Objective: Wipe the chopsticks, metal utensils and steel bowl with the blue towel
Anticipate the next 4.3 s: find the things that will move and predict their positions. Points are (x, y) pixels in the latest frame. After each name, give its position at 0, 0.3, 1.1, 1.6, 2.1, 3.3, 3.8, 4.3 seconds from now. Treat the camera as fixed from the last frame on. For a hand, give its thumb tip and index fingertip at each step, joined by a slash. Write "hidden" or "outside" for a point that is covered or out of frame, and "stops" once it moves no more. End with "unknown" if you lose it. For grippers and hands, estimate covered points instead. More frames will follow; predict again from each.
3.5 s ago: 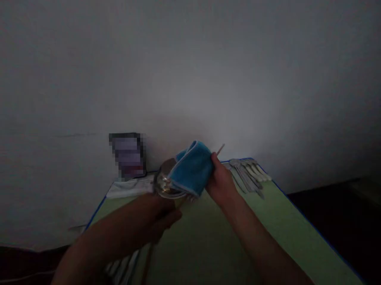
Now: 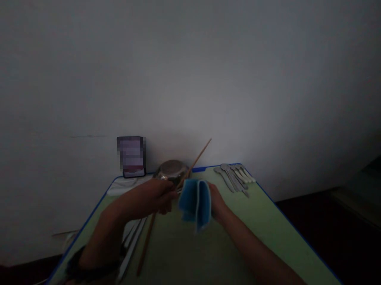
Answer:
blue towel: (196, 203) (202, 222) (202, 222) (202, 222) (202, 222) (202, 222) (185, 226) (190, 226)
wooden chopstick: (189, 173) (209, 183) (219, 188) (221, 187) (225, 186) (231, 195) stops
left hand: (180, 194)/(173, 206) (204, 194)/(199, 204) (200, 214)/(201, 213) (199, 213)/(200, 213) (199, 214)/(201, 213) (160, 208)/(158, 203) unknown
right hand: (201, 179)/(196, 187) (213, 182)/(207, 176) (219, 188)/(219, 189) (221, 187)/(222, 186) (226, 186)/(226, 184) (187, 217)/(188, 208) (199, 220)/(189, 211) (200, 215)/(193, 210)

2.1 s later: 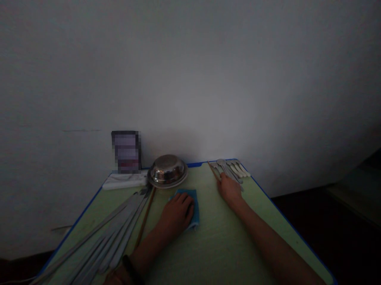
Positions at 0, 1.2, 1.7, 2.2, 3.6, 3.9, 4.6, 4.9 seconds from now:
blue towel: (190, 207) (190, 207) (172, 213) (177, 213) (208, 169) (208, 173) (216, 180) (215, 186)
wooden chopstick: (146, 215) (146, 215) (146, 215) hidden (194, 182) (200, 184) (204, 184) (204, 186)
left hand: (192, 206)/(194, 206) (154, 201)/(152, 197) unknown
right hand: (221, 180)/(221, 178) (180, 209)/(182, 201) (193, 212)/(183, 204) (194, 207)/(186, 203) (229, 172)/(210, 173) (215, 176)/(206, 178) (229, 169)/(221, 172) (226, 175)/(226, 165)

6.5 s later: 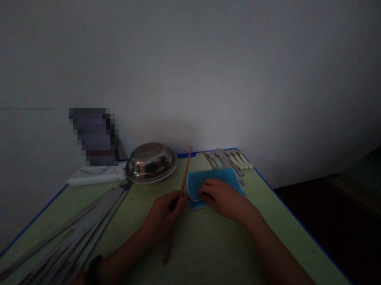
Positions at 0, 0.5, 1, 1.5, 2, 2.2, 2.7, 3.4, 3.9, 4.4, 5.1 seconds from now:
blue towel: (214, 180) (207, 189) (211, 189) (208, 178) (205, 179) (202, 179) (201, 179) (201, 179) (202, 178) (192, 178) (193, 189)
wooden chopstick: (211, 164) (211, 164) (211, 164) (211, 164) (211, 164) (211, 164) (215, 171) (216, 171) (208, 160) stops
wooden chopstick: (180, 199) (182, 205) (183, 205) (184, 207) (183, 208) (183, 208) (183, 208) (183, 207) (183, 207) (184, 205) (176, 220)
left hand: (187, 197)/(189, 204) (188, 201)/(192, 199) (189, 203)/(193, 201) (192, 207)/(194, 215) (191, 205)/(193, 213) (191, 204)/(192, 213) (191, 205)/(193, 213) (192, 205)/(192, 214) (191, 205)/(193, 213) (191, 204)/(193, 213) (193, 217)/(191, 224)
right hand: (203, 197)/(199, 199) (209, 187)/(207, 188) (230, 175)/(233, 166) (231, 158)/(233, 159) (218, 178)/(218, 168) (217, 181)/(215, 176) (216, 180)/(214, 180) (217, 181)/(217, 182) (215, 173)/(214, 175) (223, 162)/(207, 168) (204, 170)/(201, 167)

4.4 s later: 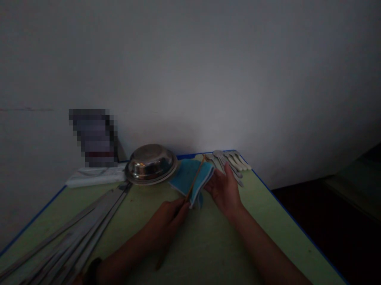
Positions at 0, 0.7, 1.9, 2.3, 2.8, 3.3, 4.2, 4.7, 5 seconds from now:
blue towel: (192, 180) (193, 191) (200, 182) (195, 185) (203, 183) (205, 181) (208, 178) (205, 180) (207, 177)
wooden chopstick: (184, 207) (177, 221) (187, 211) (185, 216) (190, 218) (189, 222) (198, 213) (197, 211) (196, 207)
left hand: (191, 205)/(193, 214) (193, 218)/(191, 226) (193, 211)/(187, 226) (193, 213)/(188, 227) (195, 219)/(186, 234) (196, 221)/(190, 234) (194, 229)/(185, 239) (195, 222)/(187, 232) (192, 217)/(194, 202)
right hand: (223, 163)/(207, 170) (204, 171)/(201, 168) (213, 172)/(212, 171) (206, 173)/(203, 171) (219, 168)/(214, 169) unknown

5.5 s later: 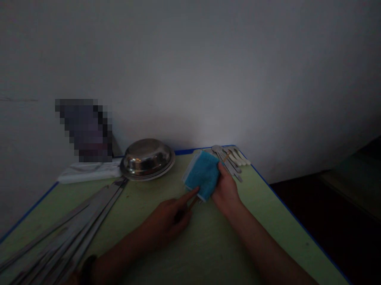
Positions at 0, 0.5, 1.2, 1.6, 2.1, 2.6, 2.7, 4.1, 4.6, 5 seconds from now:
blue towel: (202, 174) (205, 180) (203, 178) (203, 179) (203, 177) (203, 178) (203, 178) (212, 172) (204, 175) (204, 175)
left hand: (188, 213)/(199, 188) (189, 216)/(200, 192) (190, 216)/(201, 192) (190, 216)/(200, 192) (190, 216)/(200, 192) (190, 215)/(200, 191) (190, 216)/(200, 191) (189, 218)/(204, 197) (190, 216)/(202, 191) (191, 215)/(200, 188)
right hand: (217, 162)/(209, 160) (222, 164)/(214, 161) (215, 162)/(212, 162) (215, 164)/(211, 164) (223, 162)/(211, 162) (221, 164)/(211, 163) (221, 164)/(211, 163) (230, 159)/(222, 159) (221, 160)/(214, 160) (223, 161)/(214, 158)

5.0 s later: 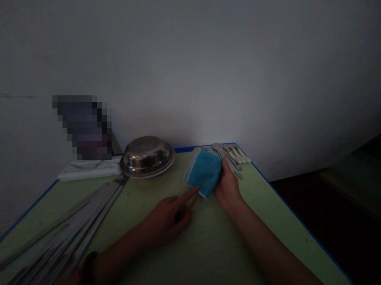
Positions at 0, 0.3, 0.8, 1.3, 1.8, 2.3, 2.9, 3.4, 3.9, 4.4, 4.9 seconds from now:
blue towel: (204, 173) (206, 173) (212, 172) (206, 177) (213, 170) (226, 168) (199, 172) (195, 176) (192, 177) (188, 176) (210, 167)
wooden chopstick: (193, 202) (195, 202) (195, 203) (193, 204) (200, 203) (203, 203) (196, 203) (194, 203) (194, 203) (192, 195) (200, 203)
left hand: (190, 212)/(200, 186) (190, 214)/(201, 189) (190, 215)/(202, 193) (190, 214)/(199, 195) (192, 221)/(193, 222) (192, 228)/(189, 236) (194, 226)/(188, 234) (195, 221)/(183, 231) (196, 217)/(182, 231) (188, 205)/(179, 225) (191, 224)/(174, 239)
right hand: (223, 158)/(214, 156) (225, 159)/(218, 157) (229, 161)/(222, 159) (221, 163)/(215, 161) (227, 159)/(223, 157) (234, 155)/(229, 153) (207, 164)/(207, 156) (201, 171)/(204, 159) (196, 173)/(199, 163) (192, 176)/(195, 164) (221, 159)/(217, 157)

